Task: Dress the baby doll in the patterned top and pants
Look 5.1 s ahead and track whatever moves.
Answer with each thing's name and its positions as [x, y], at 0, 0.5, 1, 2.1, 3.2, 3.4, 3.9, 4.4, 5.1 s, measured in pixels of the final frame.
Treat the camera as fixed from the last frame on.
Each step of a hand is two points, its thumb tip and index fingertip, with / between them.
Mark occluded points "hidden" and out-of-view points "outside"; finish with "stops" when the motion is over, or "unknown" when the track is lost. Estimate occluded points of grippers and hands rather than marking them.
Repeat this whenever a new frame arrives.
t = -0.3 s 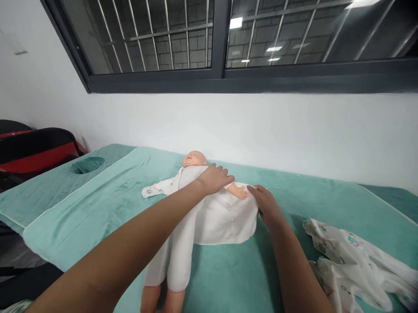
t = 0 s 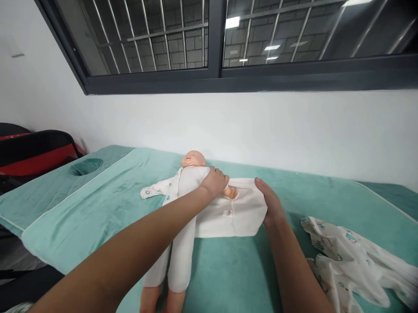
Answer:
baby doll: [187, 200] [195, 211] [190, 223] stops
patterned baby top: [225, 210] [212, 204] [192, 200] [181, 204] [142, 210] stops
patterned baby pants: [354, 264] [354, 264] [354, 264] [354, 264] [187, 253] [182, 233] [140, 282] [181, 273] outside
left hand: [221, 184]/[223, 182] [217, 182]/[221, 180] [190, 173]/[194, 173] [168, 229]/[170, 222] [189, 235]/[191, 201] [177, 205]/[184, 196] [172, 215]/[183, 196] [191, 211]/[203, 193] [176, 204]/[183, 211]
right hand: [253, 179]/[252, 185] [217, 204]/[215, 182] [215, 200]/[212, 203] [213, 242]/[215, 246] [203, 242]/[205, 228] [215, 218]/[211, 215] [172, 225]/[173, 203] [199, 186]/[211, 193] [215, 243]/[202, 238]

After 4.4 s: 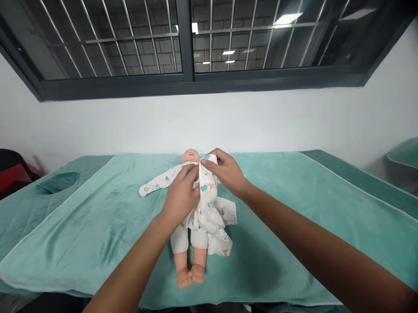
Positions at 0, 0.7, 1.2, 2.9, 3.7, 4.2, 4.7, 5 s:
patterned baby pants: [208, 204] [209, 207] [202, 215] [193, 288] [192, 256] [192, 241] [189, 236] [185, 234]
left hand: [198, 182]/[204, 169] [198, 164]/[198, 173] [197, 179]/[202, 176] [191, 266]/[195, 261] [199, 224]/[200, 224] [202, 207]/[201, 203] [192, 211]/[188, 211] [173, 195]/[167, 202]
right hand: [203, 160]/[211, 165] [224, 180]/[213, 188] [204, 192]/[196, 190] [215, 276]/[205, 268] [213, 222]/[213, 225] [213, 201]/[208, 201] [220, 207]/[215, 201] [218, 206]/[212, 198]

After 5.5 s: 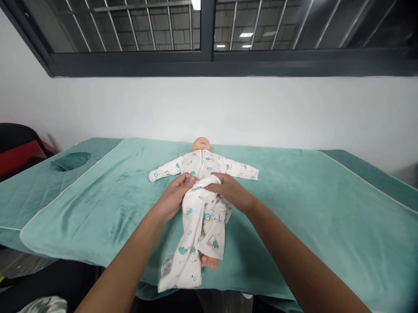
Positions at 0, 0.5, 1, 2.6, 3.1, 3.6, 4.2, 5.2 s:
patterned baby pants: [198, 222] [197, 222] [202, 215] [194, 261] [195, 267] [194, 254] [194, 232] [198, 230]
left hand: [197, 179]/[193, 188] [199, 180]/[203, 184] [195, 186]/[200, 188] [181, 264]/[183, 252] unknown
right hand: [203, 186]/[205, 188] [200, 192]/[196, 193] [200, 191]/[194, 189] [193, 240]/[195, 226] [194, 243]/[199, 232] [190, 240]/[202, 232] [199, 216]/[201, 212] [262, 185]/[264, 188]

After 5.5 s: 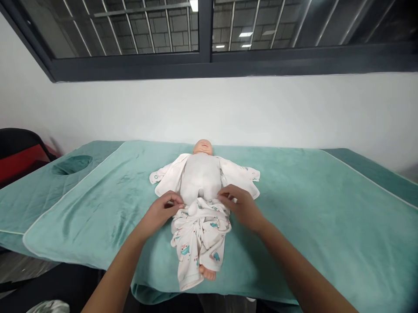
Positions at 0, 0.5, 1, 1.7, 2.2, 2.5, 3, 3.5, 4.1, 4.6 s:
baby doll: [201, 190] [201, 190] [201, 190] [202, 180] [202, 186] stops
patterned baby pants: [199, 233] [200, 234] [200, 218] [201, 213] [202, 215] [202, 216] [205, 211] [205, 205] stops
left hand: [184, 205]/[183, 208] [184, 203]/[180, 205] [184, 173]/[177, 177] [187, 174]/[185, 178] [189, 173]/[187, 177] [186, 173]/[184, 176] [188, 159]/[188, 164] [191, 162]/[189, 165] [190, 159]/[191, 158] [185, 171]/[188, 171]
right hand: [220, 197]/[219, 199] [218, 211]/[225, 212] [216, 170]/[220, 174] [218, 182]/[220, 183] unknown

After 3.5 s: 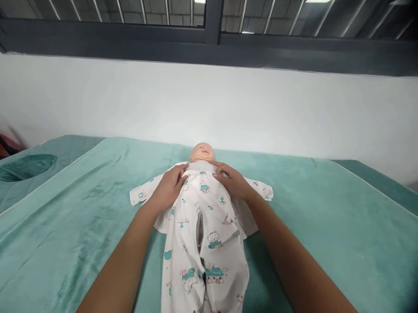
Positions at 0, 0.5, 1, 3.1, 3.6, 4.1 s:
left hand: [186, 175]/[183, 179] [185, 170]/[187, 168] [178, 185]/[182, 186] [189, 185]/[193, 190] [183, 180]/[190, 184] [182, 181]/[186, 180]
right hand: [215, 174]/[219, 178] [221, 169]/[219, 169] [228, 183]/[226, 185] [220, 191]/[214, 187] [224, 188]/[217, 181] [228, 265]/[221, 254]

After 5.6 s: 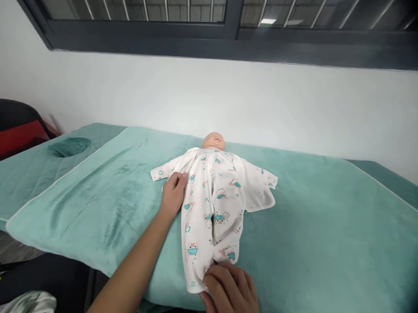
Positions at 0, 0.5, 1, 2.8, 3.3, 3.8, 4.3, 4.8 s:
patterned baby pants: [212, 213] [212, 212] [209, 216] [211, 223] stops
left hand: [185, 175]/[183, 187] [195, 285]/[191, 261] [182, 287]/[188, 273] [209, 291]/[218, 285] [199, 293]/[204, 286] [198, 288]/[208, 282] [199, 289]/[208, 282] [194, 295]/[199, 269]
right hand: [211, 284]/[205, 279] [203, 284]/[191, 282] [202, 299]/[192, 306] [235, 312]/[223, 310] unknown

